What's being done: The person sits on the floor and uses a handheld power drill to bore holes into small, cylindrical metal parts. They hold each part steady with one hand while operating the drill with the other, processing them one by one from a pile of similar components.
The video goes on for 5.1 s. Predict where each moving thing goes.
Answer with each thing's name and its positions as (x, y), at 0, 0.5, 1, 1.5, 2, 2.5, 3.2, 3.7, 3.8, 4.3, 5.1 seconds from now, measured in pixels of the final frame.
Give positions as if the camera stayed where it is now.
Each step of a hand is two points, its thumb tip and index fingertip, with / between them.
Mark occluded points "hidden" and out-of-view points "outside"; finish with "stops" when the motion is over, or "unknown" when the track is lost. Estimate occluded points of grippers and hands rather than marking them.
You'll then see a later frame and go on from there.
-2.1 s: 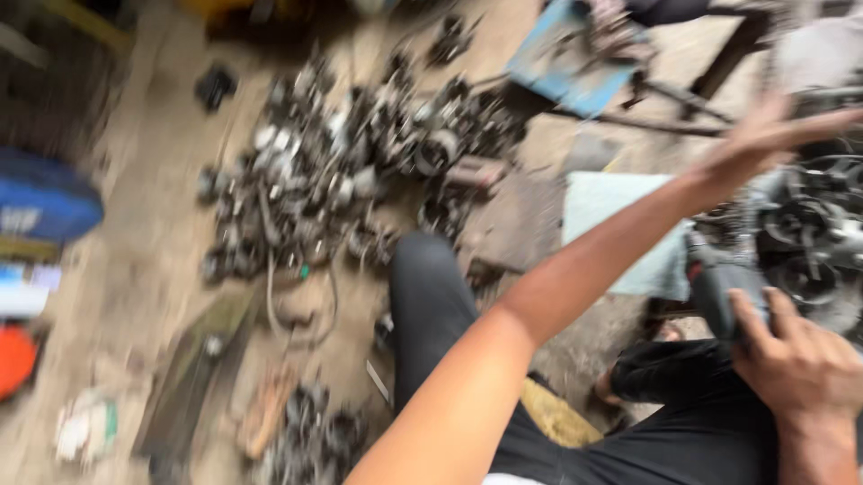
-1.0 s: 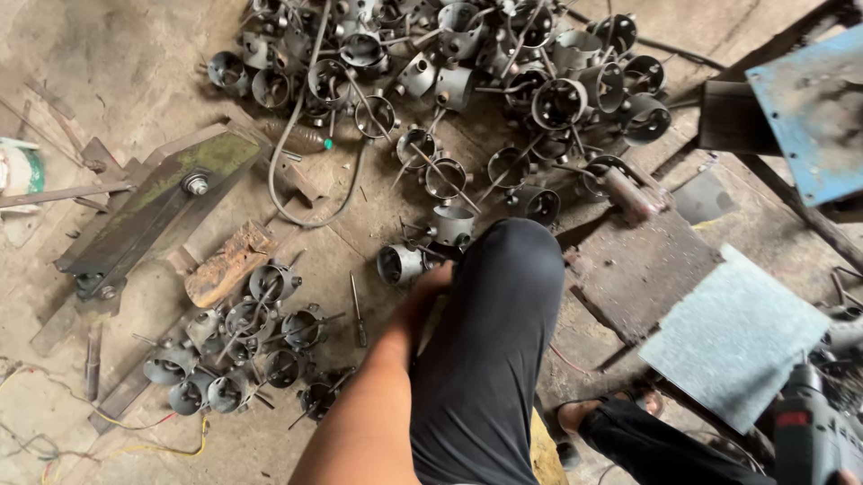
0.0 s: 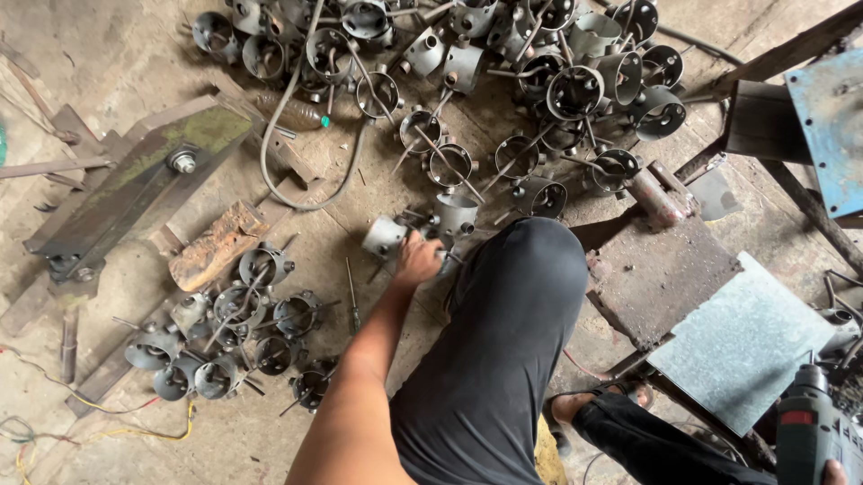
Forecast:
grey power drill with red band: (812, 426) (819, 433) (815, 423) (841, 453) outside outside outside outside stops
cylindrical metal part with rod: (434, 256) (403, 266) (406, 191) (849, 248) (748, 328) (748, 326) (728, 309) (742, 316) (742, 314) (750, 317) (754, 322)
left hand: (437, 258)/(442, 250) (424, 276)/(404, 248) (419, 192)/(375, 158) (829, 270)/outside (707, 358)/(728, 367) (744, 321)/(775, 280) (718, 278)/(737, 273) (723, 276)/(741, 270) (715, 284)/(737, 279) (730, 300)/(760, 285) (695, 345)/(796, 299)
right hand: (788, 468)/(808, 427) (782, 472)/(803, 433) (787, 469)/(829, 445) outside/(859, 464) outside outside outside outside outside outside outside

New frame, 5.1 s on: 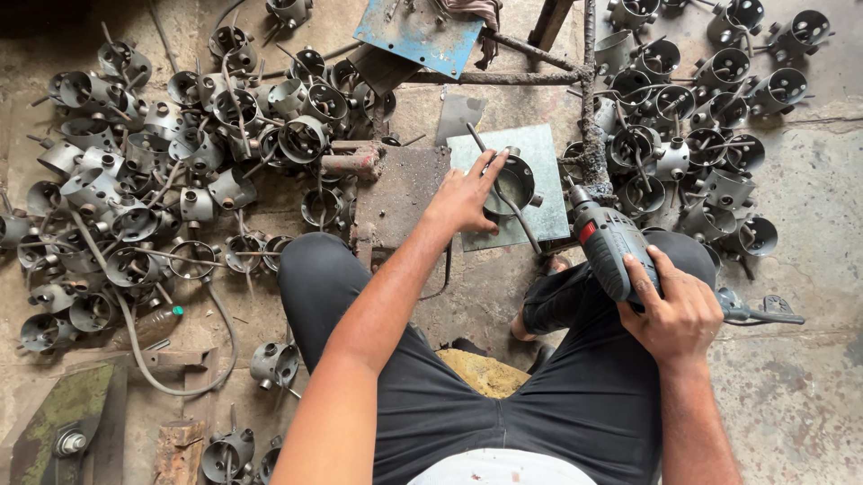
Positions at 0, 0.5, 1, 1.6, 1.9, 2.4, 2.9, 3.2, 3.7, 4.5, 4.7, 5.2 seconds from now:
grey power drill with red band: (612, 247) (613, 248) (610, 245) (608, 251) (604, 256) (603, 248) (595, 162) (592, 160) (586, 172) (564, 171) (568, 172) (571, 165)
left hand: (492, 233)/(504, 151) (503, 224)/(467, 226) (500, 223)/(477, 228) (506, 209)/(473, 201) (510, 201)/(490, 168) (521, 223)/(498, 157) (527, 219)/(503, 154) (523, 217)/(504, 153) (520, 220)/(501, 153) (512, 219)/(496, 154) stops
right hand: (629, 287)/(628, 254) (629, 289)/(627, 253) (627, 282)/(629, 251) (630, 289)/(640, 254) (628, 295)/(636, 259) (637, 289)/(627, 240) (616, 192)/(626, 125) (611, 190)/(625, 120) (600, 213)/(611, 155) (590, 197)/(585, 152) (598, 200)/(594, 152) (599, 194)/(594, 149)

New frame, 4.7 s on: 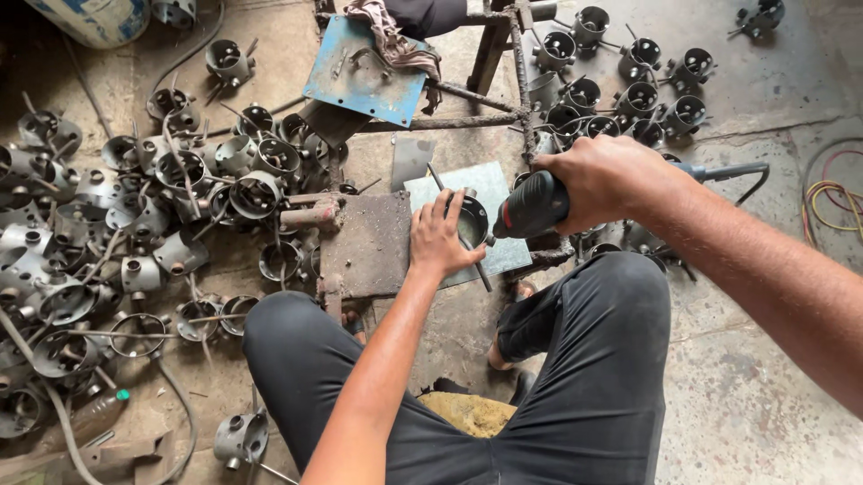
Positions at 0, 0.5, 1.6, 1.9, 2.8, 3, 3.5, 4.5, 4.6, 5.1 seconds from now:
right hand: (564, 227)/(553, 182) (564, 221)/(553, 179) (568, 218)/(547, 173) (569, 218)/(545, 175) (570, 216)/(545, 172) (568, 215)/(546, 171) (565, 215)/(544, 173) (563, 208)/(538, 174) stops

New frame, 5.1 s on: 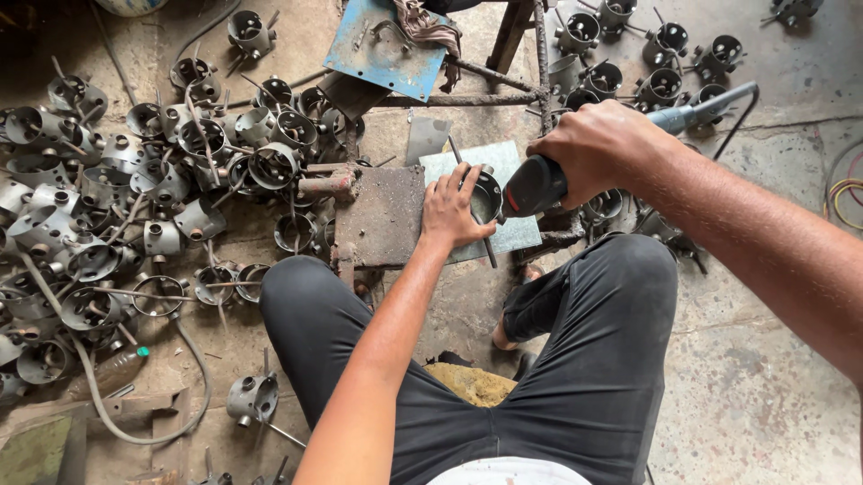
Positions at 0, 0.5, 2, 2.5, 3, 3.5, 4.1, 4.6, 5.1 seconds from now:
grey power drill with red band: (534, 186) (538, 182) (543, 177) (539, 175) (540, 176) (535, 170) (540, 173) (581, 150) (563, 177)
right hand: (573, 194)/(555, 161) (577, 184)/(548, 156) (583, 175)/(530, 122) (578, 181)/(547, 126) (564, 211)/(567, 151) (557, 192)/(564, 148) (565, 198)/(561, 150) (614, 182)/(629, 119) (585, 206)/(586, 141)

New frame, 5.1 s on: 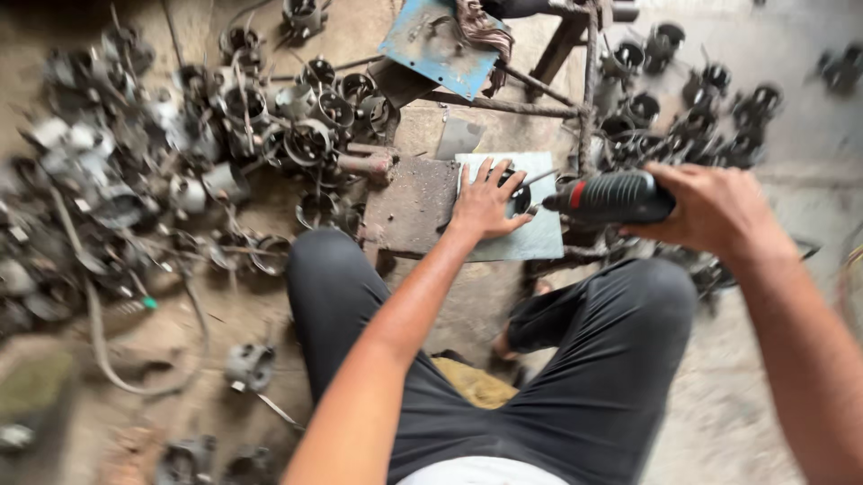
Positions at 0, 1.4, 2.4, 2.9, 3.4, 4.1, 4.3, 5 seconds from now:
grey power drill with red band: (614, 198) (628, 199) (602, 152) (608, 150) (606, 156) stops
right hand: (630, 230)/(644, 168) (638, 228)/(663, 168) (617, 184)/(644, 141) (615, 183)/(637, 127) (618, 192)/(639, 148) (621, 191)/(633, 141) (622, 188)/(635, 139) (617, 187)/(628, 139)

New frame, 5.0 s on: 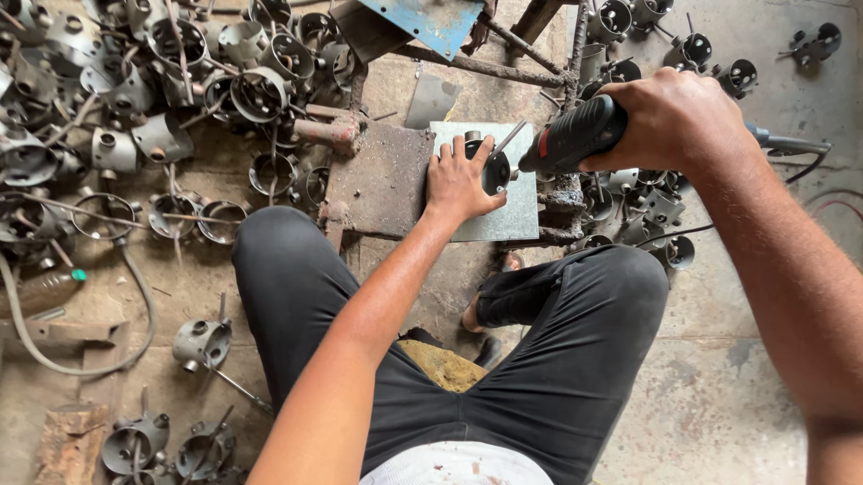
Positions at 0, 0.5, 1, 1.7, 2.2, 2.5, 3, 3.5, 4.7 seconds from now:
right hand: (590, 168)/(604, 116) (595, 169)/(604, 121) (593, 168)/(608, 120) (587, 166)/(602, 117) (587, 162)/(590, 115) (592, 157)/(600, 110) (585, 160)/(592, 115) (586, 162)/(597, 115) (605, 183)/(575, 107)

